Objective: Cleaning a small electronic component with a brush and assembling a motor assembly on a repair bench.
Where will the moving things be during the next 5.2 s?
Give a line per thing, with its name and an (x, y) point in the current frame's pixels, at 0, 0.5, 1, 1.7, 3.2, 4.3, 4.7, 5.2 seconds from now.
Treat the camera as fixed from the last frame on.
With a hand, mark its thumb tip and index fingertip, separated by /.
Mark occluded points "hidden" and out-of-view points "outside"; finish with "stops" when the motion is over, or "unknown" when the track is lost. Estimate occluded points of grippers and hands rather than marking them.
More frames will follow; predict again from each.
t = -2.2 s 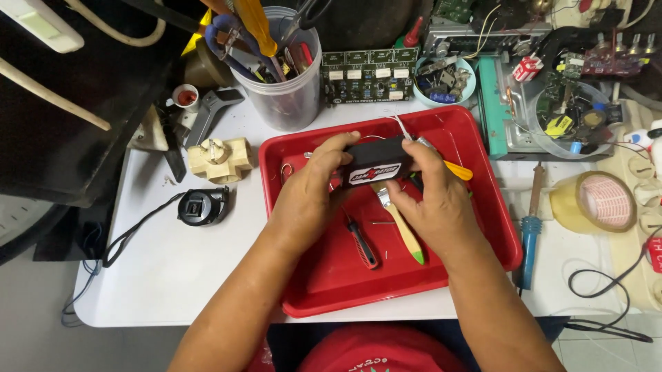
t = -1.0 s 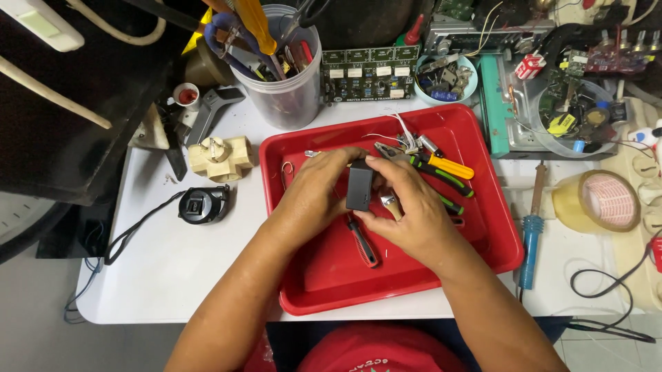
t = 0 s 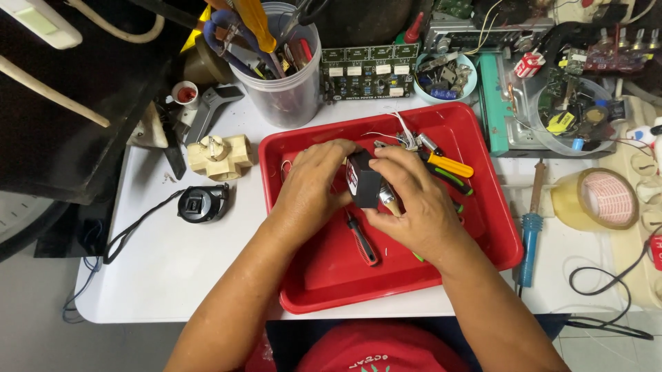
small black box with logo sticker: (363, 178) (373, 171) (376, 163) (379, 166) (361, 170) (382, 175) (380, 176) (376, 180)
left hand: (359, 195)/(357, 149) (366, 197)/(362, 145) (372, 194)/(361, 150) (377, 201)/(360, 156) (352, 167)/(345, 141) (362, 176)/(363, 139) (362, 175)/(364, 141) (364, 177)/(364, 147)
right hand: (368, 205)/(369, 161) (375, 199)/(394, 150) (396, 191)/(399, 136) (389, 192)/(398, 142) (372, 200)/(358, 176) (404, 186)/(375, 181) (399, 191)/(379, 182) (399, 194)/(371, 189)

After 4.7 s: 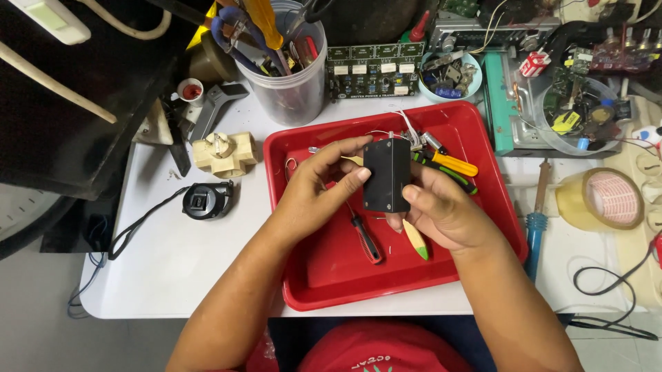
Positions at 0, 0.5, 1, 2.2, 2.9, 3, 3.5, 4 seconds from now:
left hand: (368, 173)/(370, 139) (370, 176)/(369, 145) (370, 174)/(381, 154) (385, 197)/(359, 172) stops
right hand: (405, 190)/(384, 180) (406, 192)/(377, 187) (405, 208)/(378, 194) (386, 201)/(420, 165) stops

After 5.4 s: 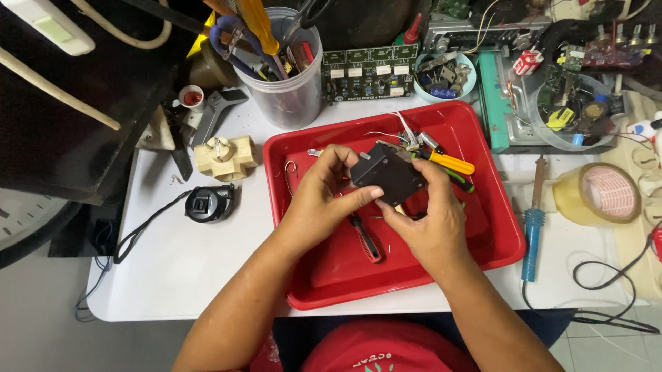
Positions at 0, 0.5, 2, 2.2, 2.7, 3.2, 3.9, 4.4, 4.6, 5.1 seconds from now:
small black box with logo sticker: (387, 174) (386, 178) (387, 174) (388, 174) (378, 167) (375, 166) (456, 156) (489, 212) (403, 165) (387, 161)
left hand: (381, 192)/(359, 168) (382, 199)/(364, 172) (382, 194)/(362, 169) (382, 194)/(363, 169) (376, 185)/(356, 164) (373, 183)/(352, 163) (342, 165)/(356, 163) (352, 169)/(361, 169) stops
right hand: (381, 203)/(417, 161) (379, 212)/(409, 164) (380, 205)/(417, 163) (381, 205)/(418, 163) (394, 191)/(406, 191) (392, 191)/(406, 175) (496, 184)/(496, 137) (565, 218)/(531, 139) (440, 151)/(416, 128) (417, 147)/(393, 132)

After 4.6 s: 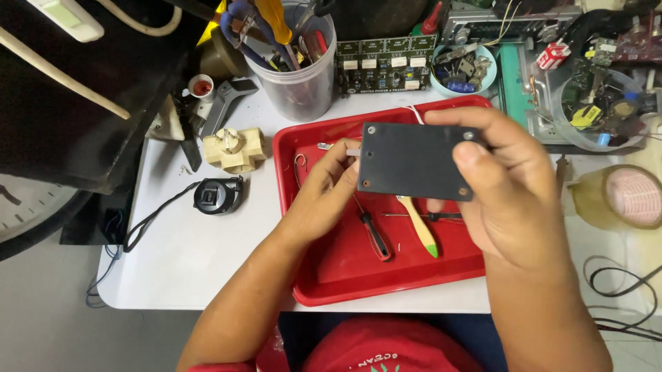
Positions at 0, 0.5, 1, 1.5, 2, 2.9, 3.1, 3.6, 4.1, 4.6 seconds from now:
small black box with logo sticker: (418, 161) (400, 157) (380, 139) (371, 139) (360, 138) (366, 149) (367, 149) (366, 153) (359, 149) (362, 170)
left hand: (360, 162)/(374, 161) (364, 163)/(374, 165) (365, 163)/(375, 155) (364, 151)/(366, 134) (352, 142)/(352, 114) (368, 172)/(357, 117) (368, 173)/(357, 118) (368, 173)/(359, 120) (354, 165)/(343, 120) (356, 169)/(357, 148)
right hand: (460, 148)/(434, 122) (434, 143)/(408, 126) (408, 136)/(401, 109) (392, 149)/(390, 123) (377, 157)/(382, 127) (384, 172)/(389, 120) (383, 173)/(390, 120) (380, 172)/(424, 101) (355, 201)/(408, 106) (370, 180)/(370, 136)

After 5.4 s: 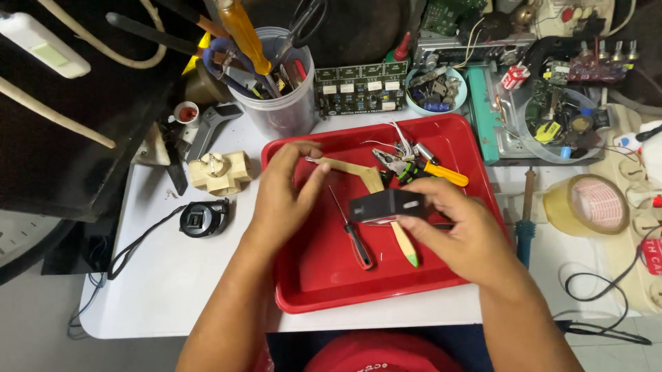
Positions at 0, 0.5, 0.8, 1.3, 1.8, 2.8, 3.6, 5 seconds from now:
small black box with logo sticker: (388, 207) (445, 156) (359, 182) (189, 204) (143, 202) (144, 193) stops
cream multi-outlet plug adapter: (218, 173) (218, 173) (218, 173) (218, 173) (218, 173) (218, 173) (218, 173) (237, 179)
left hand: (326, 166)/(319, 154) (336, 173)/(325, 162) (367, 212)/(352, 160) (209, 211)/(186, 189) (153, 210)/(136, 197) (153, 197)/(143, 211) (249, 239)/(238, 227) (264, 193)/(217, 166)
right hand: (407, 220)/(404, 186) (459, 172)/(468, 146) (373, 192)/(366, 165) (387, 208)/(375, 177) (427, 222)/(419, 198) (435, 232)/(429, 210) (408, 252)/(405, 228) (407, 252)/(404, 229)

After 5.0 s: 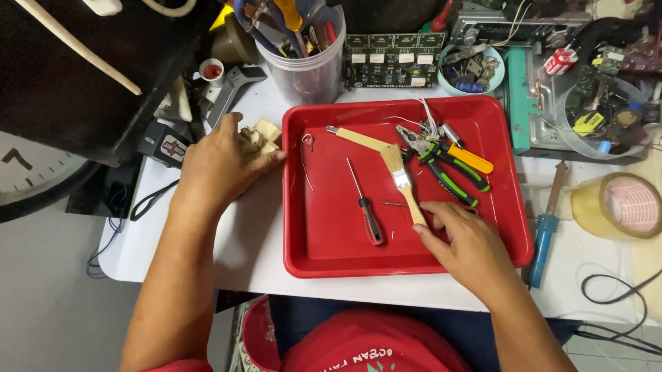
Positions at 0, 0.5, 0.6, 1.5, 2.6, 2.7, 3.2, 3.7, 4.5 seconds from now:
brown cylindrical motor assembly with gray bracket: (233, 42) (231, 43) (231, 43) (228, 44) (195, 91) (219, 93) (301, 125) (331, 134) (335, 134)
left hand: (282, 156)/(238, 125) (253, 44)/(242, 11) (254, 69)/(241, 36) (246, 52)/(247, 12) (184, 144)/(120, 79) (188, 134)/(162, 74) (245, 115)/(290, 107) (290, 104)/(332, 113) (303, 103)/(341, 116)

